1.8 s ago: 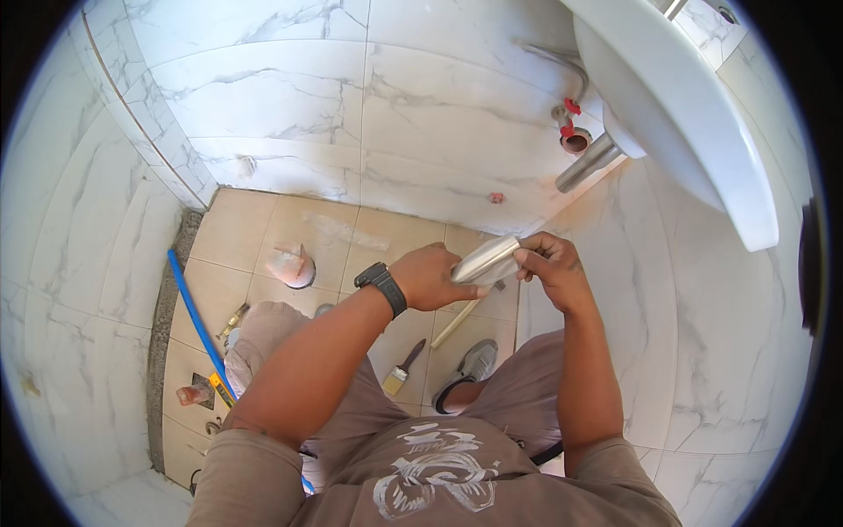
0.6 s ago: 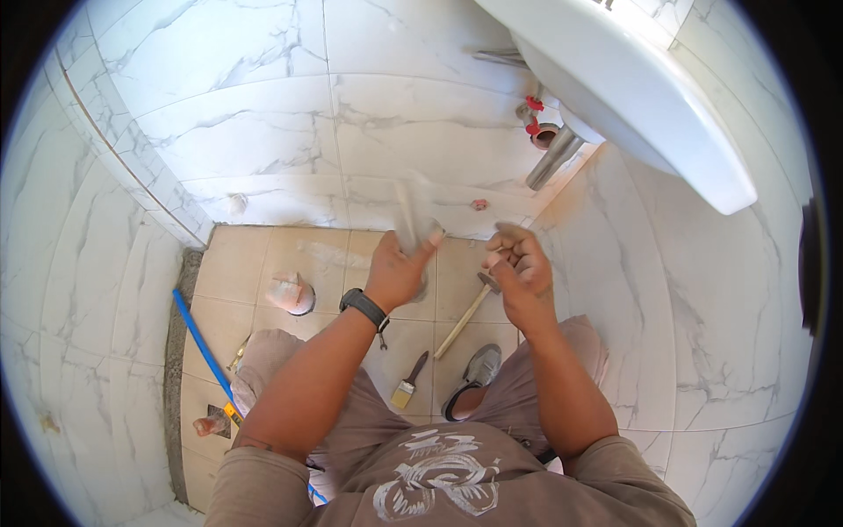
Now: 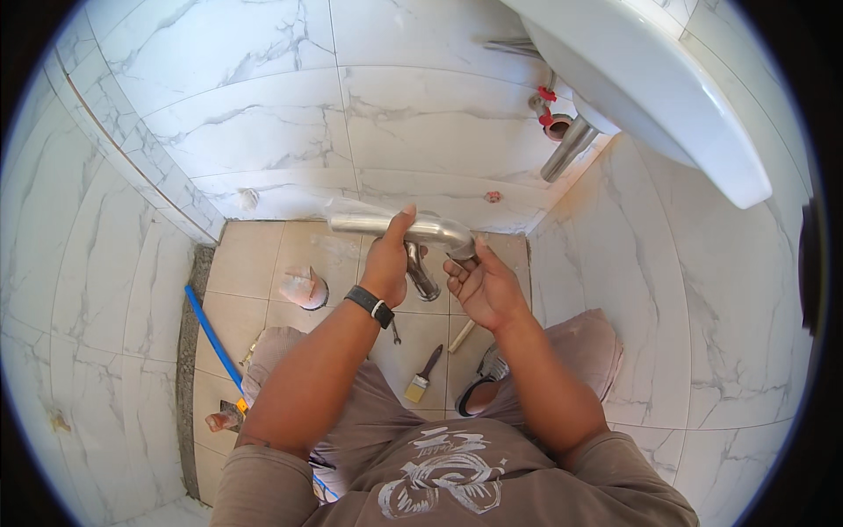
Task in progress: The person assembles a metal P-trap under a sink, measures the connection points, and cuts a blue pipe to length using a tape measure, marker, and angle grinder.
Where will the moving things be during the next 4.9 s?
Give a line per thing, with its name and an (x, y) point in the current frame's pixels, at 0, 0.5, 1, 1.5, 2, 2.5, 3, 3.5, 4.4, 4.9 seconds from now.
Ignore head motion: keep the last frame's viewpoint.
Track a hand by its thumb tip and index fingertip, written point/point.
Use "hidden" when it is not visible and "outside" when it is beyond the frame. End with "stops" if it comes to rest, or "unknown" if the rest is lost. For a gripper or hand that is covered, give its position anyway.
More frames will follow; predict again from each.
chrome L-shaped drain pipe: (406, 228) (509, 252) (497, 278) (461, 276) (431, 276) (438, 288) (427, 292) (432, 291) (433, 293) (456, 276)
chrome J-shaped trap bend: (415, 263) (394, 296) (417, 311) stops
clear plastic wrapper: (375, 224) (505, 251) (491, 280) (477, 264) (468, 237) (460, 234) (454, 246) (460, 246) (459, 236) (481, 222)
left hand: (407, 203)/(424, 223) (398, 299)/(391, 288) (401, 301)/(381, 295) (495, 288)/(484, 255) (476, 221)/(466, 228) (453, 219)/(451, 232) (430, 229)/(438, 244) (444, 230)/(453, 245) (429, 233)/(437, 245) (454, 245)/(466, 257)
right hand: (476, 240)/(460, 242) (525, 242)/(525, 251) (502, 274)/(505, 282) (510, 256)/(485, 265) (490, 231)/(483, 237) (465, 264)/(469, 254) (462, 259)/(460, 229) (475, 235)/(470, 233) (456, 262)/(456, 244) (472, 239)/(472, 234)

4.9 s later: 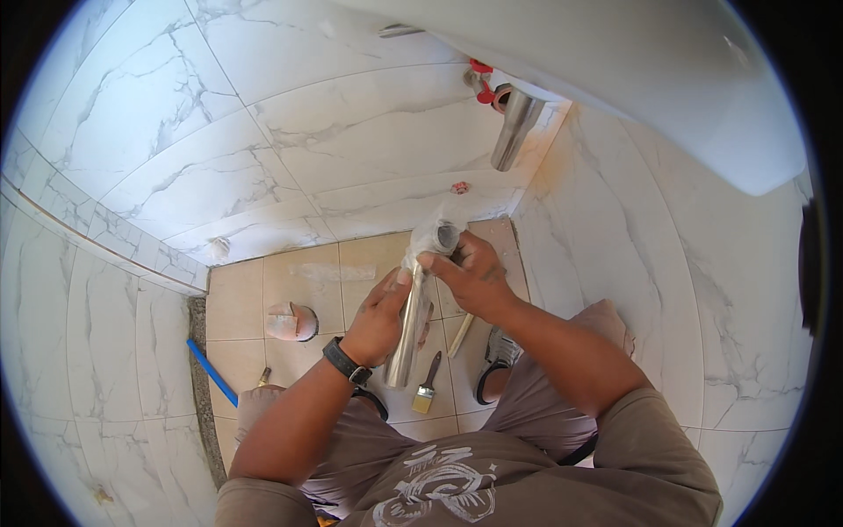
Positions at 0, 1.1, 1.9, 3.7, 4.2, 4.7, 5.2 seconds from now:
chrome L-shaped drain pipe: (415, 303) (410, 295) (404, 295) (394, 299) (331, 272) (319, 283) (316, 260)
chrome J-shaped trap bend: (402, 326) (402, 326) (402, 326) (402, 326) (402, 326) (400, 318) (398, 308)
clear plastic wrapper: (432, 237) (433, 236) (411, 261) (304, 276) (279, 284) stops
left hand: (405, 272)/(425, 277) (402, 266)/(401, 234) (401, 268)/(396, 278) (375, 296)/(357, 254) (344, 278)/(330, 257) (319, 303)/(309, 270) (332, 282)/(337, 267)
right hand: (423, 261)/(427, 250) (435, 234)/(434, 260) (414, 273)/(429, 296) (439, 251)/(425, 256) (404, 251)/(406, 258) (428, 321)/(440, 327) (402, 284)/(411, 284)

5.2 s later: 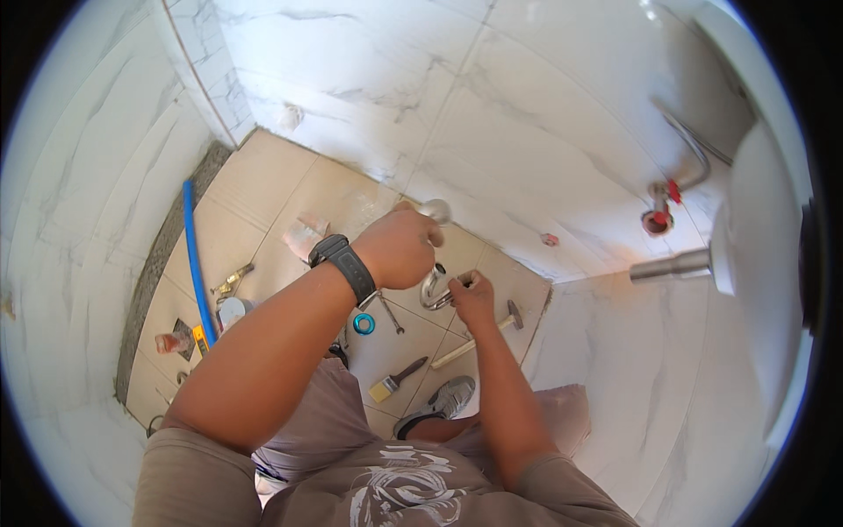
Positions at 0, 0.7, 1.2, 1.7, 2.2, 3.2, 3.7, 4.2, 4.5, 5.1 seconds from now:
chrome L-shaped drain pipe: (421, 217) (457, 276) (456, 292) (459, 297) (449, 296) (446, 295) (444, 300) (437, 283) (444, 273) (432, 265)
chrome J-shaped trap bend: (429, 300) (463, 347) (456, 358) (476, 363) (464, 364) (462, 367) (462, 372) (459, 351) (460, 330) (432, 329)
chrome slip nut: hidden (498, 269) (502, 303) (529, 293) (520, 298) (522, 300) (509, 309) (508, 326) (500, 352) (471, 333)
left hand: (427, 254)/(435, 239) (489, 298)/(471, 278) (475, 314)/(472, 289) (488, 313)/(478, 303) (478, 315)/(470, 301) (477, 315)/(468, 300) (476, 323)/(465, 311) (468, 301)/(457, 288) (477, 290)/(462, 276) (443, 277)/(459, 250)
right hand: (450, 283)/(455, 288) (557, 317)/(536, 303) (508, 274)/(491, 284) (519, 295)/(520, 278) (522, 295)/(509, 277) (512, 307)/(515, 281) (518, 309)/(513, 277) (506, 303)/(496, 303) (499, 323)/(482, 326) (453, 336)/(456, 343)

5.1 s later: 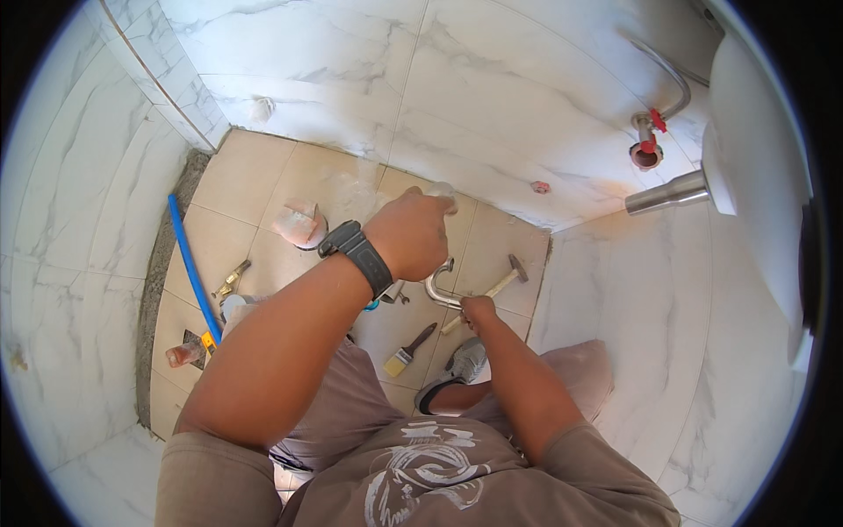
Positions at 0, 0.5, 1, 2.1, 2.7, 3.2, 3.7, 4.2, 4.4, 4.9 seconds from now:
chrome L-shaped drain pipe: (421, 224) (418, 218) (444, 219) (443, 226) (437, 214) (421, 173) (462, 211) (456, 226) (461, 226) (447, 214)
chrome slip nut: (476, 291) (459, 284) (488, 221) (477, 223) (483, 222) (477, 239) (464, 223) (465, 223) (458, 212) (441, 181)
black rubber washer: hidden hidden (487, 219) (495, 223) (493, 250) (490, 247) (487, 245) (485, 242) (487, 238) (504, 242)
left hand: (435, 233)/(447, 205) (435, 210)/(428, 177) (477, 208)/(467, 201) (484, 210)/(477, 199) (467, 194)/(458, 186) (422, 131)/(419, 135) (464, 169)/(466, 174) (502, 190)/(481, 180) (500, 191)/(477, 191) (492, 175)/(469, 179)
right hand: (459, 299)/(463, 306) (461, 267)/(456, 270) (496, 207)/(497, 206) (495, 224)/(487, 211) (493, 220)/(477, 233) (472, 245)/(477, 233) (461, 239)/(472, 222) (452, 238)/(469, 216) (461, 229)/(480, 210) (476, 228)/(487, 227)

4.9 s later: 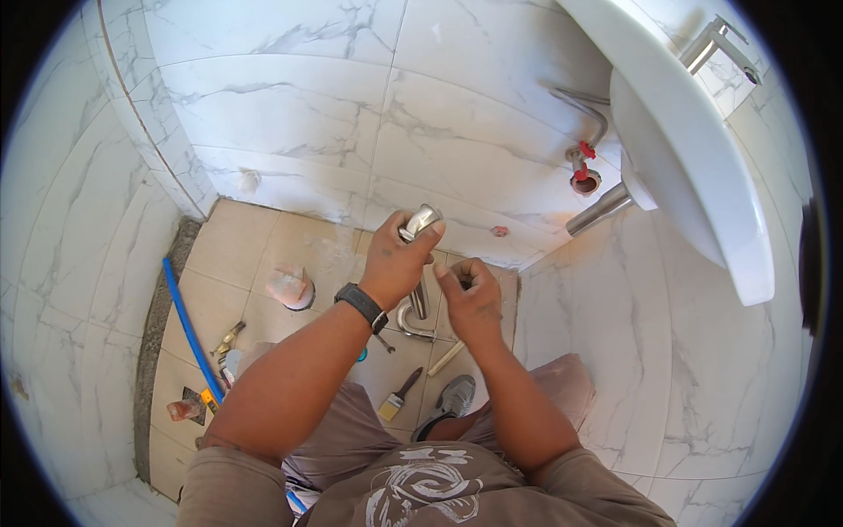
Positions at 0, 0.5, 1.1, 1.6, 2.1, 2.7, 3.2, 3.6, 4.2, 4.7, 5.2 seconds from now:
chrome L-shaped drain pipe: (415, 261) (418, 281) (424, 284) (426, 284) (434, 291) (424, 295) (427, 296) (426, 297) (420, 305) (421, 308) (414, 304)
chrome slip nut: (407, 236) (425, 249) (433, 261) hidden hidden hidden hidden (431, 264) (437, 275) (442, 280) (447, 286)
black rubber washer: (465, 279) (477, 259) (474, 258) (466, 259) (460, 243) (453, 249) (446, 260) (448, 247) (458, 261) (462, 269) (462, 274)
left hand: (446, 225)/(430, 232) (466, 255)/(453, 251) (479, 277)/(462, 260) (476, 271)/(454, 264) (469, 251)/(468, 238) (454, 233)/(451, 239) (448, 233)/(444, 240) (444, 227)/(443, 242) (449, 233)/(450, 258) (455, 242)/(450, 266) (457, 251)/(440, 268)
right hand: (440, 270)/(450, 270) (487, 252)/(481, 243) (484, 251)/(476, 241) (473, 257)/(464, 248) (463, 267)/(465, 256) (459, 260)/(463, 253) (450, 264)/(454, 259) (455, 254)/(456, 235) (462, 274)/(458, 249) (472, 272)/(466, 256) (466, 279)/(463, 263)

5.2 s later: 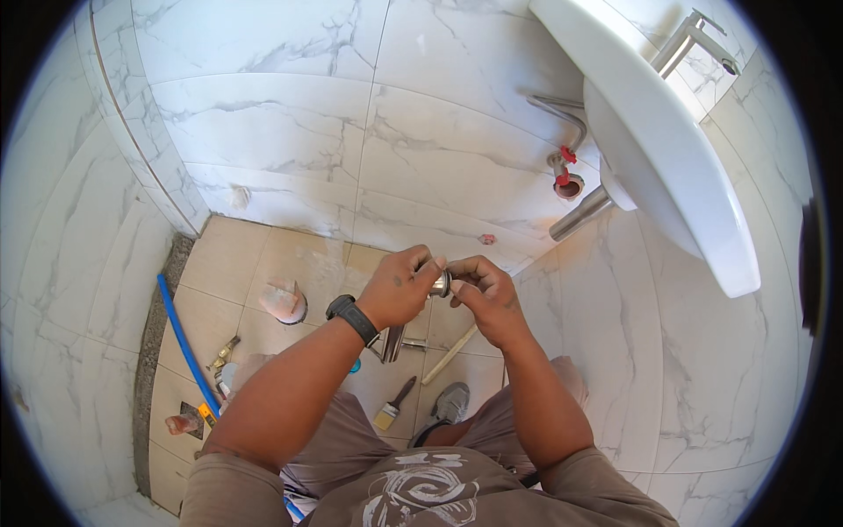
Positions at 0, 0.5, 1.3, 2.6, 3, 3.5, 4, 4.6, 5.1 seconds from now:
chrome L-shaped drain pipe: (402, 314) (404, 330) (371, 286) (379, 274) (403, 308) (411, 281) (435, 304) (425, 316) (433, 323)
chrome J-shaped trap bend: (403, 341) (403, 341) (403, 341) (414, 250) (441, 249) (402, 225) (401, 209) (425, 201) (436, 211)
chrome slip nut: (432, 294) (437, 299) hidden hidden (425, 282) (414, 265) (436, 255) (432, 253) (442, 258)
black rubber washer: (447, 282) (457, 297) hidden (403, 220) (420, 248) hidden hidden hidden hidden
left hand: (442, 260)/(426, 277) (452, 258)/(417, 239) (420, 239)/(394, 251) (407, 233)/(379, 225) (442, 251)/(436, 242) (414, 229)/(401, 228) (415, 232)/(409, 222) (455, 265)/(440, 234) (463, 279)/(446, 239)
right hand: (451, 288)/(448, 271) (431, 312)/(431, 277) (427, 308)/(426, 315) (450, 268)/(457, 268) (479, 258)/(485, 247) (401, 305)/(426, 254) (428, 270)/(445, 242) (446, 256)/(430, 241) (436, 266)/(432, 252)

